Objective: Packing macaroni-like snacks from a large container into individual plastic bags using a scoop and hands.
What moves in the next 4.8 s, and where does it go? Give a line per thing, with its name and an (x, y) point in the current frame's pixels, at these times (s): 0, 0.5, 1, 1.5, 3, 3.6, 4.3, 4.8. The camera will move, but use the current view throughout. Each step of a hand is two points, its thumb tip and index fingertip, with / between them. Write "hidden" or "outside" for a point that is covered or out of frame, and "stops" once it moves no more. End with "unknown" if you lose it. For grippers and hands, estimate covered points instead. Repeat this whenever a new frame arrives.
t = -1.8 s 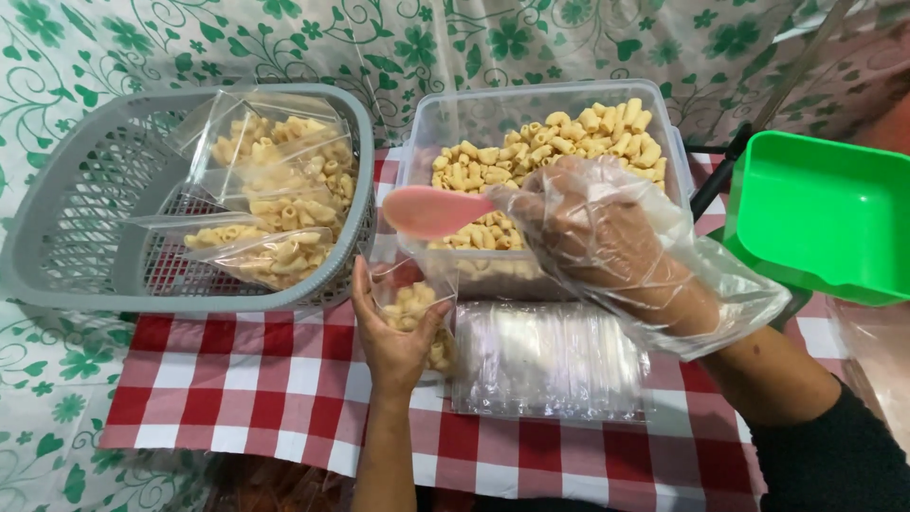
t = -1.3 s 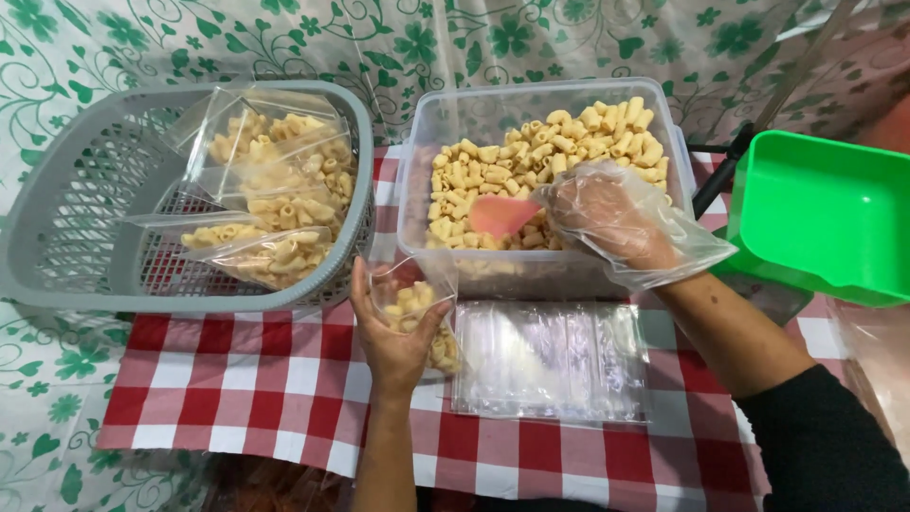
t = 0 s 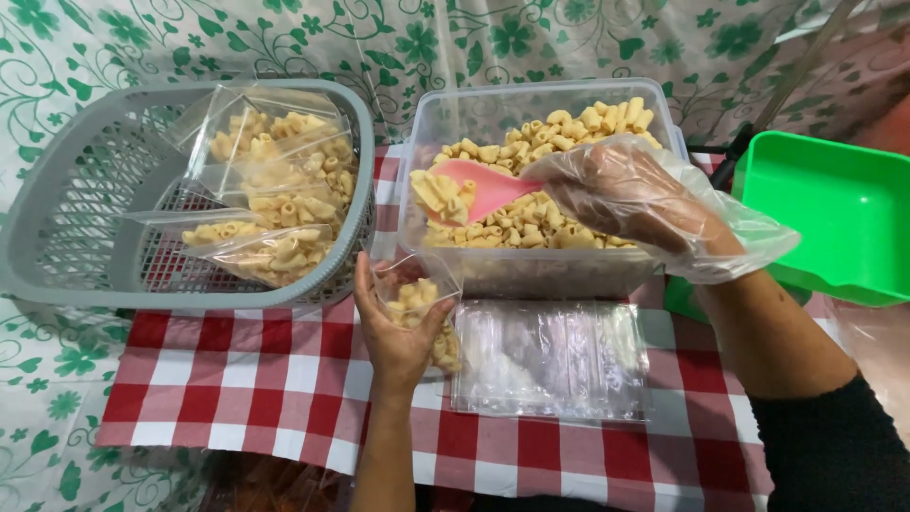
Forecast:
pink plastic scoop: (500, 189) (465, 226) (522, 232) stops
clear zip bag of macaroni snacks: (421, 313) (417, 312) (429, 324) (507, 315) (585, 291) (601, 285) outside (908, 139)
left hand: (457, 303)/(358, 254) (457, 306)/(356, 257) (449, 328)/(351, 260) (545, 348)/(432, 256) (547, 381)/(542, 314) (512, 362)/(531, 297) (862, 234)/(822, 94) (835, 207)/(829, 82)
right hand: (559, 197)/(545, 198) (517, 229)/(528, 235) (550, 224)/(561, 210) (535, 361)/(511, 270) (587, 341)/(586, 274) (612, 323)/(616, 255) outside outside

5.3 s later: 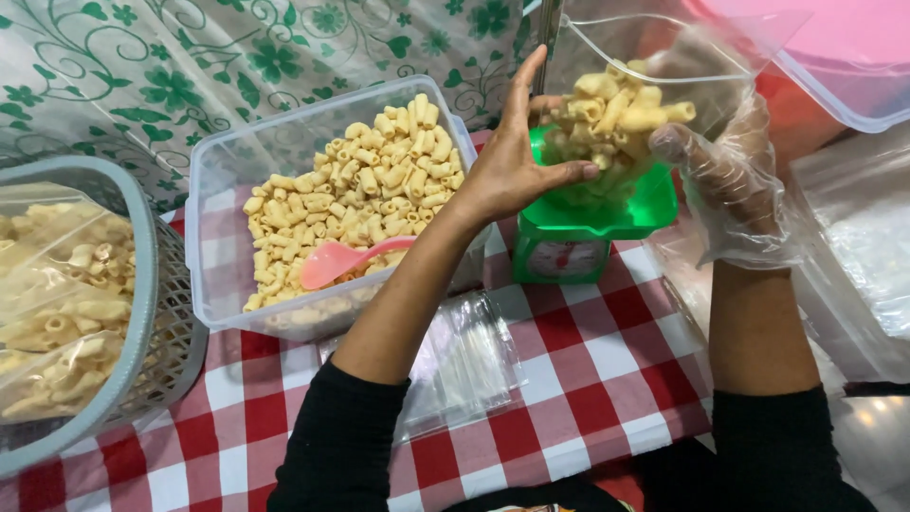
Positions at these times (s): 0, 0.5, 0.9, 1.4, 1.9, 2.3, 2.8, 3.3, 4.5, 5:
clear zip bag of macaroni snacks: (623, 119) (620, 123) (645, 95) (410, 320) (351, 353) (353, 347) (361, 350) (360, 361) (367, 367) (373, 370)
left hand: (597, 169)/(541, 51) (605, 171)/(549, 52) (624, 173)/(560, 22) (420, 378)/(333, 309) (369, 385)/(288, 319) (343, 347)/(291, 323) (344, 347)/(293, 328) (337, 350)/(282, 335) (367, 355)/(307, 336) (375, 357)/(316, 333)
right hand: (661, 131)/(682, 42) (638, 155)/(663, 56) (642, 153)/(681, 36) (424, 362)/(396, 287) (398, 335)/(384, 316) (387, 315)/(377, 306) (400, 313)/(395, 307) (399, 317)/(403, 312) (377, 350)/(373, 344) (385, 365)/(377, 356)

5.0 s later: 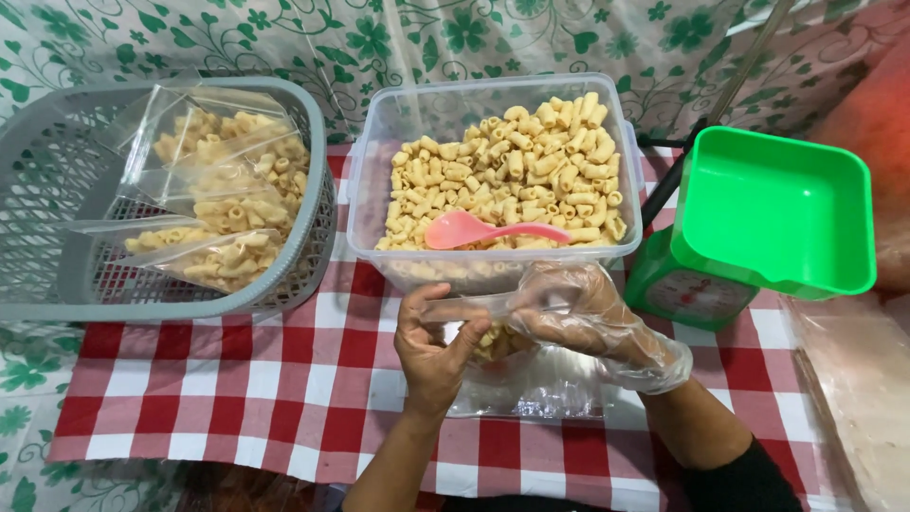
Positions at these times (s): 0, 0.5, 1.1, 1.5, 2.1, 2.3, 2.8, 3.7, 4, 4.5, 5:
clear zip bag of macaroni snacks: (491, 330) (489, 334) (492, 346) (491, 345) (483, 339) (482, 339) (474, 337) outside outside (153, 216) (199, 178)
left hand: (489, 320)/(442, 281) (493, 321)/(443, 274) (500, 342)/(472, 296) (500, 341)/(470, 316) (481, 336)/(455, 303) (484, 334)/(456, 317) (471, 354)/(449, 302) outside (31, 214)/outside (119, 244)/(123, 216) (166, 249)/(151, 225)
right hand: (514, 327)/(504, 318) (514, 323)/(508, 319) (520, 333)/(529, 335) (501, 338)/(523, 336) (514, 320)/(526, 324) (510, 322)/(522, 327) (522, 323)/(526, 321) (54, 157)/(38, 145) (38, 145)/(63, 148) (156, 150)/(176, 166) (271, 73)/(249, 89)

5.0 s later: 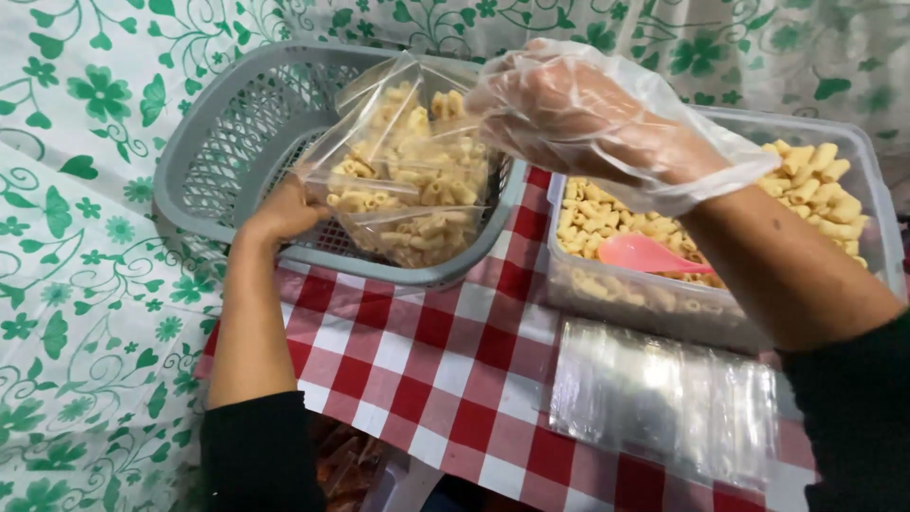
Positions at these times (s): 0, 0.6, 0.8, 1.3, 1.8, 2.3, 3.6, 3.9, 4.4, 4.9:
clear zip bag: hidden hidden hidden hidden (671, 399) (645, 397) (663, 352) (670, 346) (681, 340) (674, 343)
left hand: (335, 210)/(323, 184) (308, 211)/(278, 162) (365, 246)/(345, 202) (562, 347)/(568, 314) (623, 416)/(598, 332) (610, 394)/(578, 338) (742, 411)/(701, 377) (721, 398)/(699, 378) (709, 405)/(688, 383) (711, 394)/(693, 383)
right hand: (555, 65)/(510, 76) (741, 359)/(719, 320) (719, 398)/(703, 373) (734, 392)/(728, 378) (741, 378)/(729, 364) (734, 389)/(736, 363) (749, 393)/(720, 382) (745, 411)/(736, 376) (766, 412)/(746, 373) (767, 410)/(738, 372)

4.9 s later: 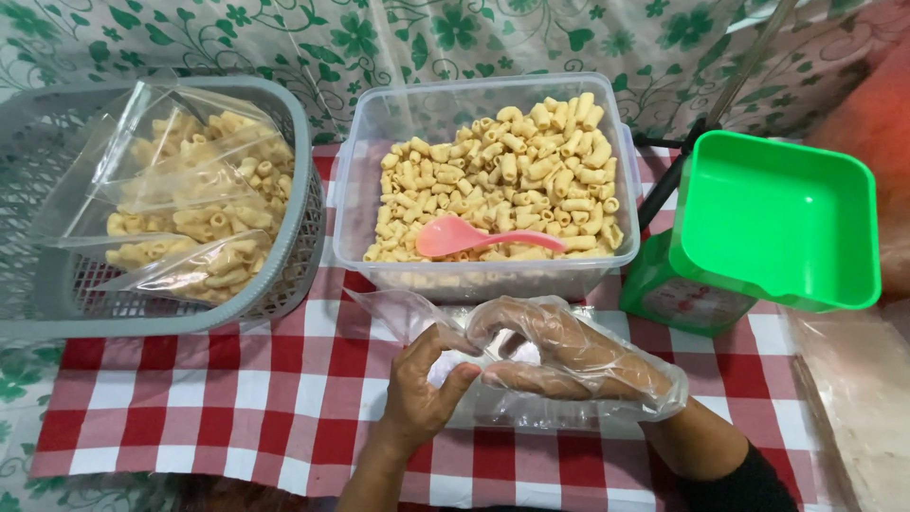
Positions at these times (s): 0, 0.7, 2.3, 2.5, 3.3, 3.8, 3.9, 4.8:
clear zip bag: (427, 327) (424, 334) (442, 346) (452, 344) (456, 348) (449, 362) (445, 369) (476, 377)
left hand: (473, 365)/(473, 354) (466, 363)/(469, 372) (514, 383)/(476, 319) (501, 367)/(467, 313) (470, 393)/(405, 305) (381, 340)/(365, 327) (379, 338)/(366, 335) (508, 421)/(485, 313)
right hand: (486, 375)/(476, 342) (488, 361)/(477, 337) (516, 328)/(488, 313) (516, 307)/(516, 309) (511, 394)/(497, 383) (541, 367)/(533, 363) (539, 366)/(537, 368) (504, 395)/(487, 378)

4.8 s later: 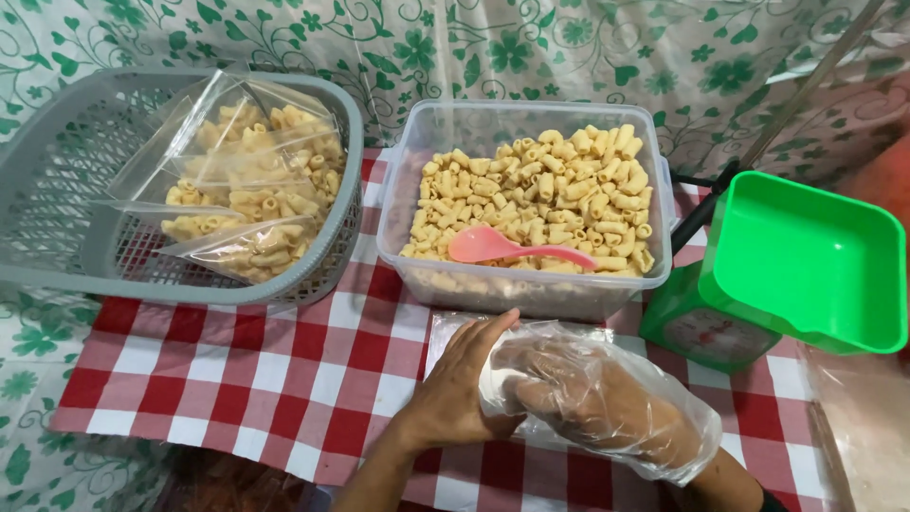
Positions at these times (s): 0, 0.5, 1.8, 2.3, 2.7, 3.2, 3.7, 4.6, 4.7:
pink plastic scoop: (508, 249) (508, 249) (508, 246) (514, 255) (493, 178) (473, 204) (490, 238) (528, 141) (526, 138)
clear zip bag: (500, 377) (510, 377) (340, 221) (327, 225) (361, 223) (372, 217) (397, 222) (406, 224) (405, 219)
left hand: (527, 424)/(515, 316) (543, 427)/(528, 327) (398, 253)/(273, 142) (377, 266)/(280, 162) (404, 260)/(314, 160) (407, 261)/(328, 162) (426, 270)/(352, 164) (436, 250)/(363, 156) (439, 251)/(367, 156)
right hand: (527, 397)/(512, 378) (551, 396)/(525, 365) (564, 271)/(558, 256) (580, 231)/(545, 221) (526, 163)/(522, 163) (490, 182)/(502, 202) (498, 228)/(507, 232) (589, 150)/(564, 146) (642, 150)/(562, 143)

